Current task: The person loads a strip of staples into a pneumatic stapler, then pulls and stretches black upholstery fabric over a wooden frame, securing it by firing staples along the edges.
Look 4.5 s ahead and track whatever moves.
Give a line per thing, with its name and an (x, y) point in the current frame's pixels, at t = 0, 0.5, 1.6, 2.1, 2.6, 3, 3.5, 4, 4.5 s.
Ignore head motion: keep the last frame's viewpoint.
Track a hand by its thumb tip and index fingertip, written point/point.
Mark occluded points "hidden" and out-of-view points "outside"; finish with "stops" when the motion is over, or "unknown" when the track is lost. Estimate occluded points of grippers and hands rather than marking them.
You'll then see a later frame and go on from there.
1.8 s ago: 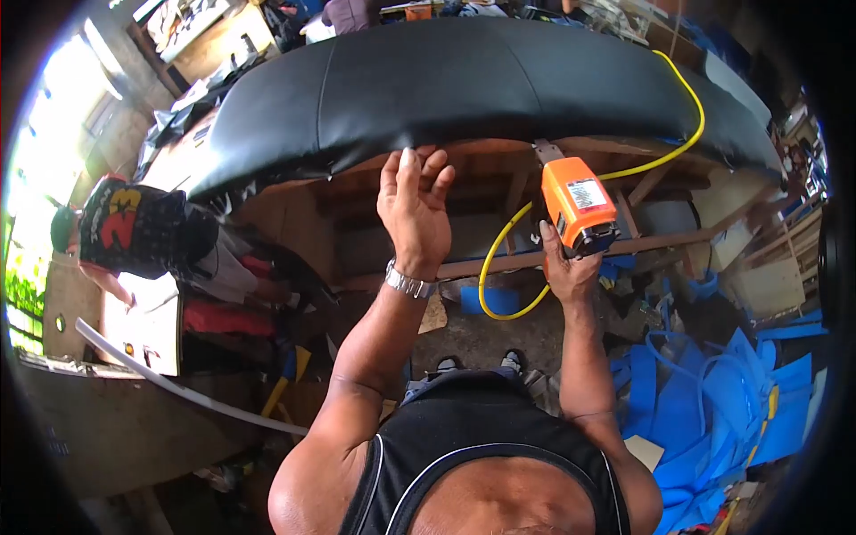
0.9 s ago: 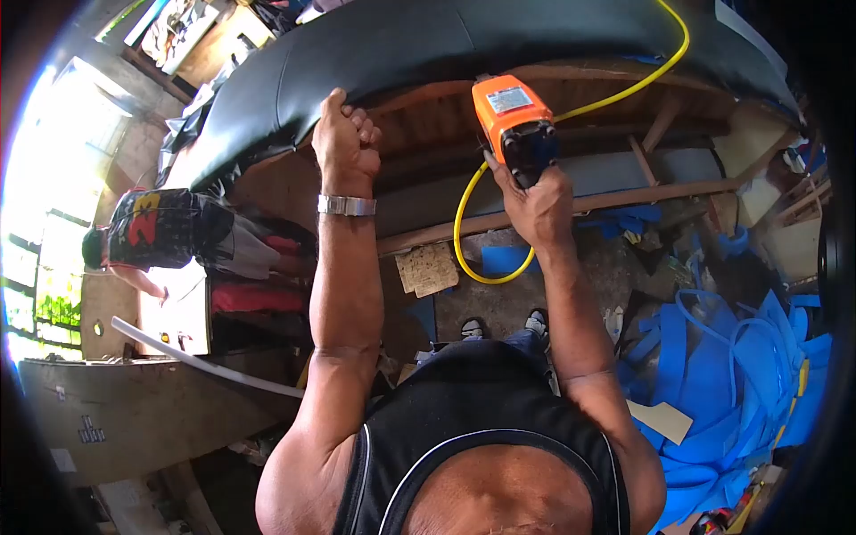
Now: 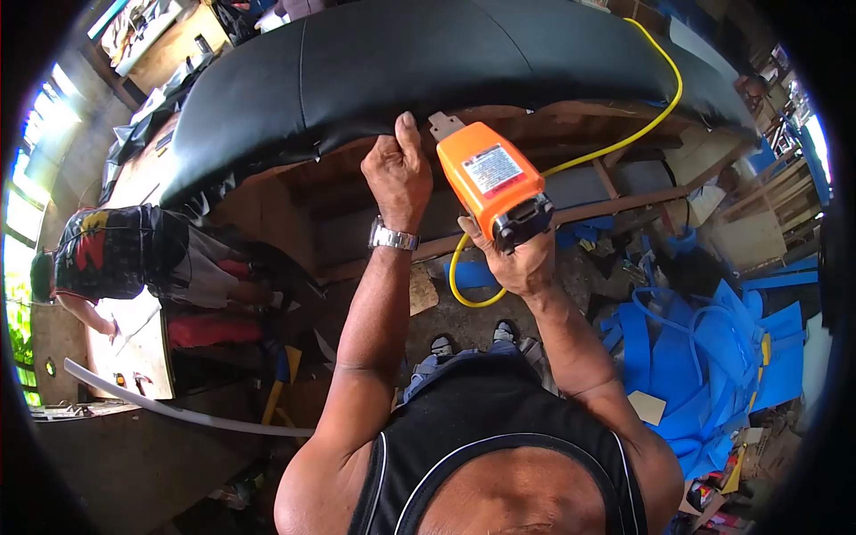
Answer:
orange pneumatic stapler with yellow hose: (491, 179) (470, 169) (481, 177) (425, 182) (402, 186) (367, 195) (580, 207) (571, 190) (530, 175)
black upholstery fabric: (421, 59) (410, 60) (397, 59) (393, 59) (387, 62) (414, 54) (517, 48) (493, 56) (499, 51)
left hand: (406, 116)/(407, 156) (378, 108)/(402, 153) (355, 123)/(366, 156) (358, 128)/(370, 154) (343, 134)/(362, 153) (323, 152)/(339, 162) (478, 11)/(478, 17) (488, 52)/(472, 23) (495, 27)/(485, 24)
right hand: (464, 232)/(480, 205) (453, 217)/(463, 193) (446, 239)/(460, 209) (428, 226)/(429, 192) (409, 226)/(409, 183) (394, 227)/(391, 188) (559, 241)/(570, 227) (557, 231)/(566, 210) (516, 215)/(534, 182)

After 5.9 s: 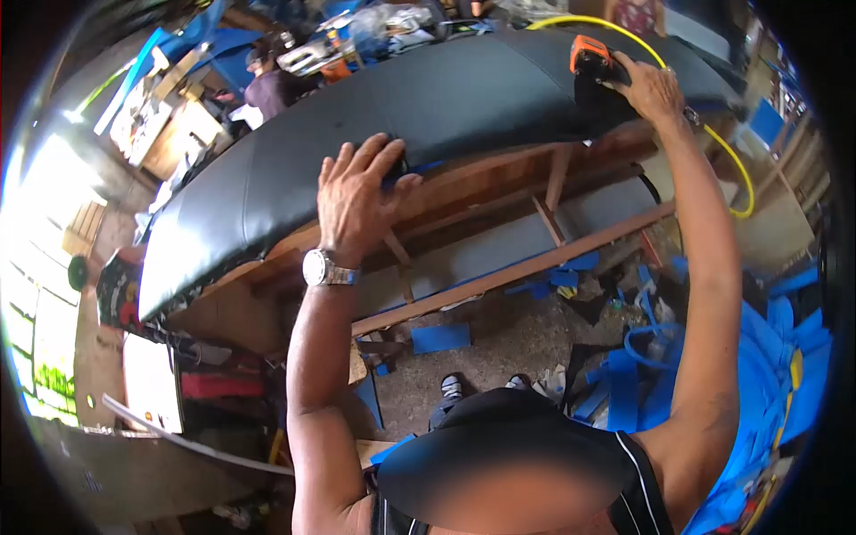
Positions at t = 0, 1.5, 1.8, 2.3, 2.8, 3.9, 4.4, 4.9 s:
black upholstery fabric: (408, 107) (339, 133) (340, 138) (310, 147) (334, 141) (425, 121) (399, 124) (364, 142)
left hand: (413, 178)/(393, 142) (374, 161)/(367, 149) (381, 175)/(376, 162) (381, 169)/(372, 152) (388, 193)/(384, 167) (391, 58)/(392, 86) (409, 99)/(412, 67) (405, 163)/(414, 123)
right hand: (615, 81)/(618, 51) (402, 113)/(395, 129) (369, 133)/(385, 147) (385, 130)/(389, 150) (403, 163)/(405, 199) (416, 212)/(389, 213) (415, 190)/(410, 181) (409, 173)/(400, 198)

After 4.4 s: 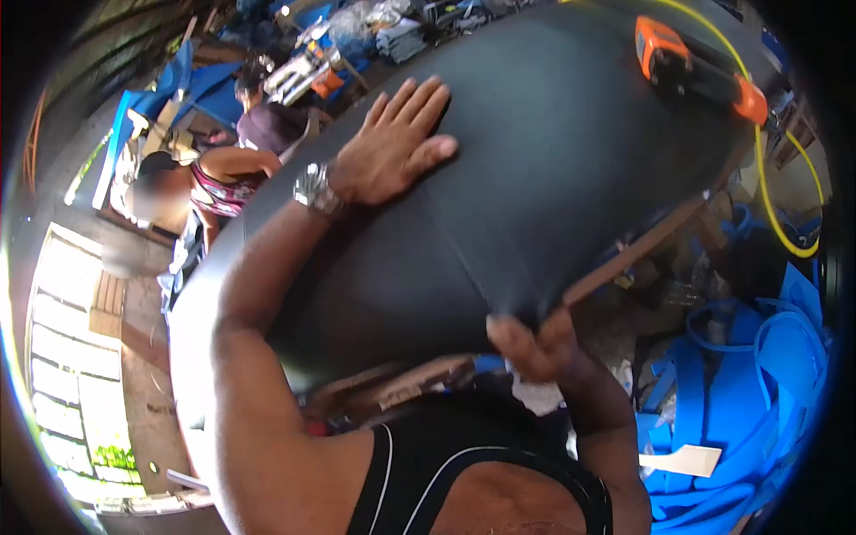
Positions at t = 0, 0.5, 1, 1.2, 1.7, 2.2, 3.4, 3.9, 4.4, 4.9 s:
orange pneumatic stapler with yellow hose: (693, 72) (693, 72) (693, 72) (693, 72) (700, 82) (593, 352) (567, 352) (562, 370) (555, 354) (507, 432)
black upholstery fabric: (448, 201) (411, 287) (482, 215) (511, 223) (450, 256) (445, 292) (368, 307) (337, 323) (352, 311) (342, 301)
left hand: (452, 152)/(438, 89) (489, 309)/(489, 227) (499, 316)/(511, 246) (499, 317)/(518, 252) (494, 327)/(511, 261) (490, 331)/(522, 277) (273, 278)/(280, 250) (319, 414)/(346, 402) (334, 384)/(367, 405) (361, 389)/(381, 403)
right hand: (497, 317)/(490, 307) (497, 322)/(484, 348) (500, 319)/(496, 323) (649, 297)/(648, 285) (736, 120)/(735, 90) (569, 401)/(591, 378) (537, 393)/(560, 371) (515, 422)/(539, 401) (523, 415)/(544, 393) (465, 476)/(482, 467)

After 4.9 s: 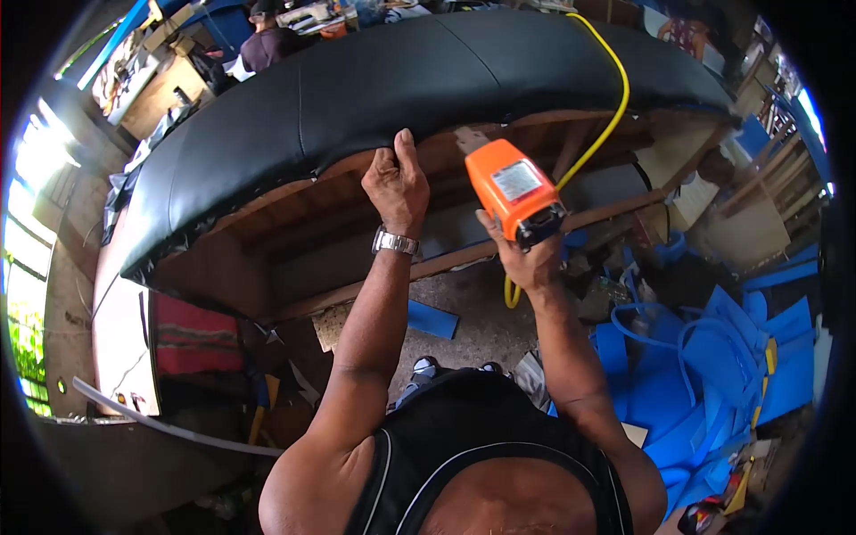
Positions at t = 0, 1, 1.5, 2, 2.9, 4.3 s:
orange pneumatic stapler with yellow hose: (514, 190) (423, 193) (402, 202) (373, 212) (554, 189) (690, 77)
black upholstery fabric: (408, 80) (355, 101) (339, 105) (325, 108) (458, 72) (569, 56)
left hand: (406, 132)/(405, 167) (366, 148)/(374, 182) (339, 157)/(352, 187) (326, 165)/(339, 185) (464, 58)/(455, 46) (577, 131)/(567, 119)
right hand: (480, 224)/(501, 202) (405, 230)/(421, 208) (385, 237)/(402, 214) (360, 243)/(381, 216) (523, 220)/(541, 199) (692, 84)/(691, 64)

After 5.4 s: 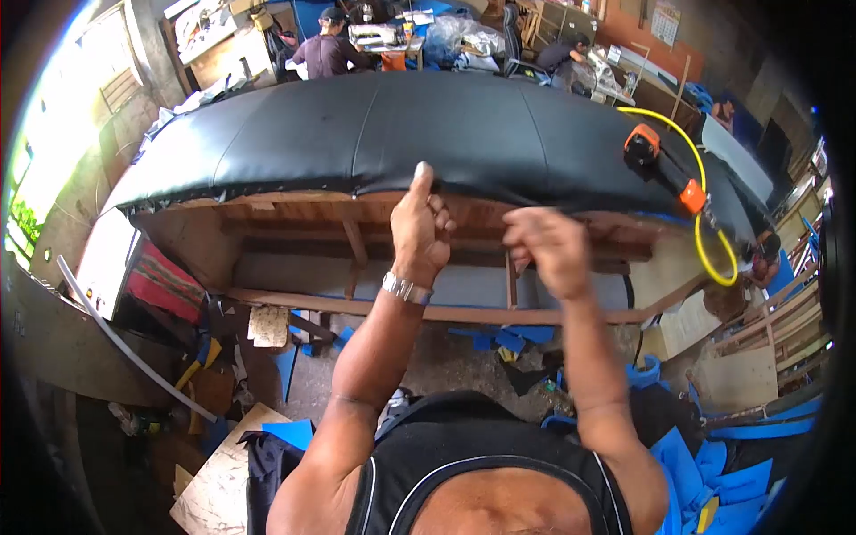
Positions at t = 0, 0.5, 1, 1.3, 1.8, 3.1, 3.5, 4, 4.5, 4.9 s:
orange pneumatic stapler with yellow hose: (661, 165) (661, 165) (661, 165) (661, 165) (661, 165) (495, 256) (475, 254) (456, 257) (430, 255) (399, 249)
black upholstery fabric: (428, 134) (422, 125) (427, 129) (437, 135) (444, 135) (423, 141) (402, 141) (392, 138) (381, 135) (386, 134)
left hand: (422, 168)/(435, 189) (431, 180)/(436, 215) (425, 169)/(432, 206) (429, 188)/(431, 222) (425, 193)/(428, 212) (433, 195)/(426, 221) (432, 193)/(427, 221) (397, 189)/(402, 217) (370, 190)/(380, 213) (364, 196)/(376, 212)
right hand: (523, 222)/(513, 223) (463, 160)/(456, 198) (461, 177)/(451, 206) (454, 196)/(448, 212) (586, 176)/(586, 169) (446, 284)/(474, 264) (433, 282)/(452, 266) (411, 286)/(436, 264) (402, 282)/(413, 268) (381, 281)/(397, 259)

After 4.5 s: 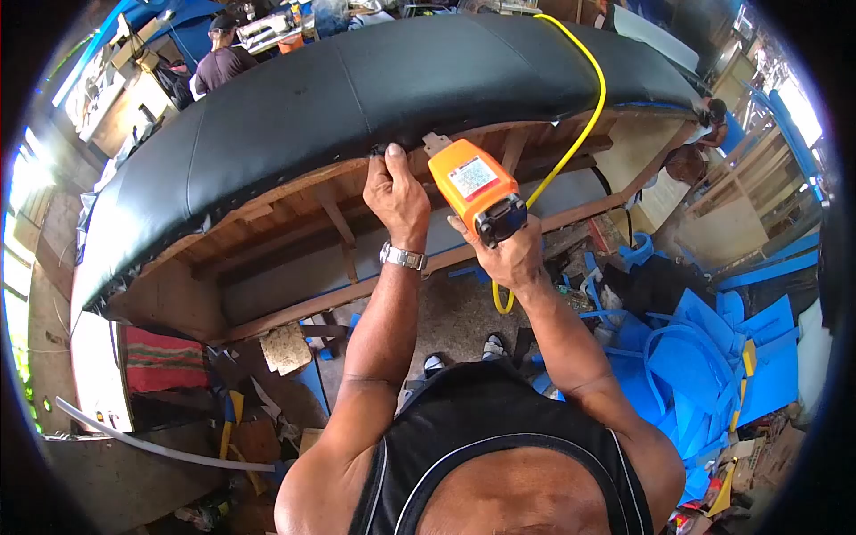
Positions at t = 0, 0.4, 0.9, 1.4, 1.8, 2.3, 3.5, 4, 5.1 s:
orange pneumatic stapler with yellow hose: (475, 189) (446, 194) (574, 193) (636, 187) (595, 166) (569, 164) (694, 83) (671, 72) (698, 83)
black upholstery fabric: (381, 86) (386, 83) (460, 76) (509, 71) (503, 69) (485, 71) (610, 68) (641, 70) (604, 58)
left hand: (391, 144)/(406, 165) (385, 153)/(401, 166) (514, 153)/(513, 141) (504, 101)/(515, 129) (511, 113)/(508, 145) (483, 115)/(491, 147) (620, 147)/(619, 132) (653, 106)/(652, 81) (642, 86)/(646, 77)
right hand: (462, 224)/(470, 206) (444, 231)/(455, 201) (554, 222)/(567, 207) (621, 214)/(626, 197) (588, 197)/(592, 182) (561, 196)/(567, 180) (699, 88)/(694, 68) (668, 78)/(667, 66) (642, 69)/(635, 81)

